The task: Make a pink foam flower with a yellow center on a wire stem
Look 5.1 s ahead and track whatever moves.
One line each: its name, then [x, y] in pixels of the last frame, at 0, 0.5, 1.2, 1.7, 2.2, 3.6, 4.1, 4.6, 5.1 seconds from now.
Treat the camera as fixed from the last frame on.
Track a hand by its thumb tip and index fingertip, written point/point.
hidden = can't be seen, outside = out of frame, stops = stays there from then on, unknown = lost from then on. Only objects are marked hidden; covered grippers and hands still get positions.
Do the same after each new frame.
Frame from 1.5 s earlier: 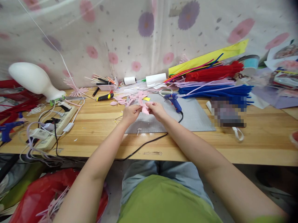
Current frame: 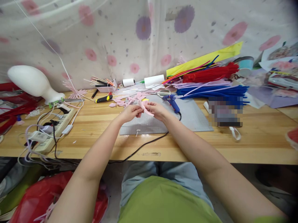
pink flower on wire stem: [145, 108] [146, 107] [143, 104] [138, 102] [139, 104] [140, 99] stops
left hand: [144, 110]/[142, 114] [150, 110]/[146, 114] [146, 105]/[146, 109] [139, 103]/[140, 104] [142, 105]/[143, 107] [141, 99]/[141, 99] stops
right hand: [142, 105]/[144, 105] [142, 106]/[145, 108] [150, 98]/[147, 105] [154, 110]/[156, 112] [153, 113]/[156, 113] [143, 114]/[147, 116] [144, 112]/[144, 115] [143, 113]/[143, 115] [141, 115]/[144, 118]

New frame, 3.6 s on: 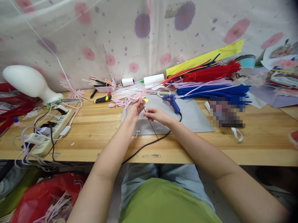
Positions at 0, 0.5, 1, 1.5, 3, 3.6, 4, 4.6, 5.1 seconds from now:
pink flower on wire stem: [140, 99] [138, 97] [140, 95] [140, 97] [131, 102] [128, 104] [122, 105] [108, 105] [96, 107]
left hand: [141, 99]/[141, 100] [137, 100]/[140, 99] [139, 98]/[142, 99] [138, 99]/[140, 100] [131, 105]/[132, 105] [129, 108]/[130, 107] [123, 108]/[123, 107] [109, 109]/[106, 107] [100, 109]/[99, 109]
right hand: [143, 115]/[147, 117] [144, 112]/[144, 116] [143, 114]/[142, 116] [141, 116]/[143, 119] [234, 109]/[225, 105] [169, 116]/[166, 115] [154, 110]/[152, 109] [125, 107]/[128, 104] [121, 106]/[118, 100]

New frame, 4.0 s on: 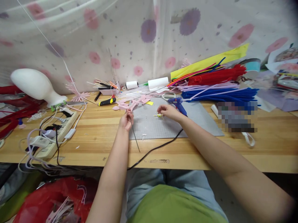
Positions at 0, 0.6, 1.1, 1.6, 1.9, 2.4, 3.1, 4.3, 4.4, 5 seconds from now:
pink flower on wire stem: [128, 108] [114, 107] [102, 109] [99, 110] [100, 109] [126, 108] [119, 108] [141, 113] [142, 114] [140, 112]
pink petal: [116, 108] [116, 108] [116, 108] [118, 112] [120, 115] hidden hidden [123, 115] stops
pink petal: [124, 106] [124, 106] [124, 106] [124, 106] [124, 106] [124, 106] [137, 114] [147, 113] [148, 113] [145, 109]
left hand: [128, 111]/[129, 110] [115, 111]/[112, 109] [106, 111]/[105, 111] [103, 112]/[102, 112] [103, 110]/[105, 110] [128, 107]/[130, 109] [123, 109]/[123, 109] [149, 109]/[148, 113] [152, 110]/[151, 113] [149, 109]/[149, 111]
right hand: [160, 113]/[158, 112] [130, 109]/[132, 107] [127, 108]/[123, 103] [114, 107]/[114, 106] [121, 115]/[118, 113] [145, 113]/[143, 112] [138, 108]/[138, 107] [149, 109]/[152, 112] [148, 108]/[152, 113] [148, 112]/[150, 116]

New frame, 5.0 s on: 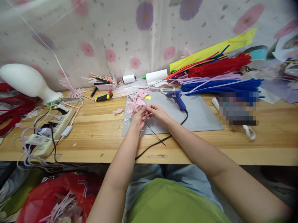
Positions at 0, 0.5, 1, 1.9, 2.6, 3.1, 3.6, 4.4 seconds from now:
pink flower on wire stem: [137, 108] [136, 109] [136, 108] [130, 109] stops
blue hot glue gun: [176, 98] [176, 98] [176, 98] [176, 97] [165, 104] [162, 106] stops
left hand: [146, 104]/[146, 106] [146, 104]/[146, 106] [146, 104]/[145, 108] [140, 106]/[138, 109] [144, 107]/[140, 111] stops
right hand: [145, 108]/[147, 111] [144, 108]/[146, 110] [143, 109]/[146, 111] [175, 104]/[181, 101] [160, 111]/[163, 111] [157, 112]/[160, 112] [156, 112]/[158, 111] [156, 112]/[160, 113]

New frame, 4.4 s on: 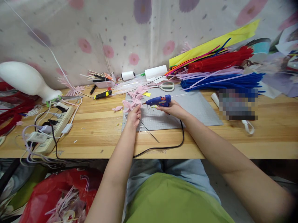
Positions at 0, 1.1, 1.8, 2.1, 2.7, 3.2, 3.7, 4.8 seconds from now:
pink flower on wire stem: [130, 105] [132, 100] [132, 100] [132, 100] [133, 96] [132, 92] [142, 94] [149, 106]
blue hot glue gun: [161, 101] [160, 98] [161, 99] [160, 100] [179, 88] [173, 91] [175, 91] [175, 91]
left hand: [141, 104]/[138, 107] [143, 99]/[138, 102] [144, 99]/[139, 103] [144, 99]/[139, 103] [143, 96]/[138, 99] [143, 97]/[138, 97] [153, 101]/[148, 100] [144, 109]/[144, 108]
right hand: [155, 109]/[159, 109] [155, 104]/[157, 103] [156, 104]/[157, 103] [155, 107]/[156, 105] [170, 92]/[172, 94] [168, 98]/[175, 92] [150, 94]/[152, 99] [151, 99]/[152, 98]

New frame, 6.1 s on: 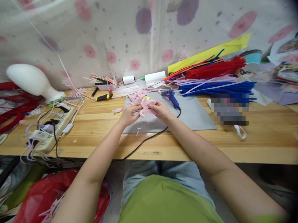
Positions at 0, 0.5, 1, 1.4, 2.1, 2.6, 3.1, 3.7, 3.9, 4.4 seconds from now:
left hand: [143, 113]/[145, 111] [143, 111]/[145, 109] [145, 110]/[147, 110] [143, 109]/[144, 112] [141, 111]/[141, 113] [141, 111]/[140, 114] [140, 111]/[139, 114] [140, 109]/[139, 112] stops

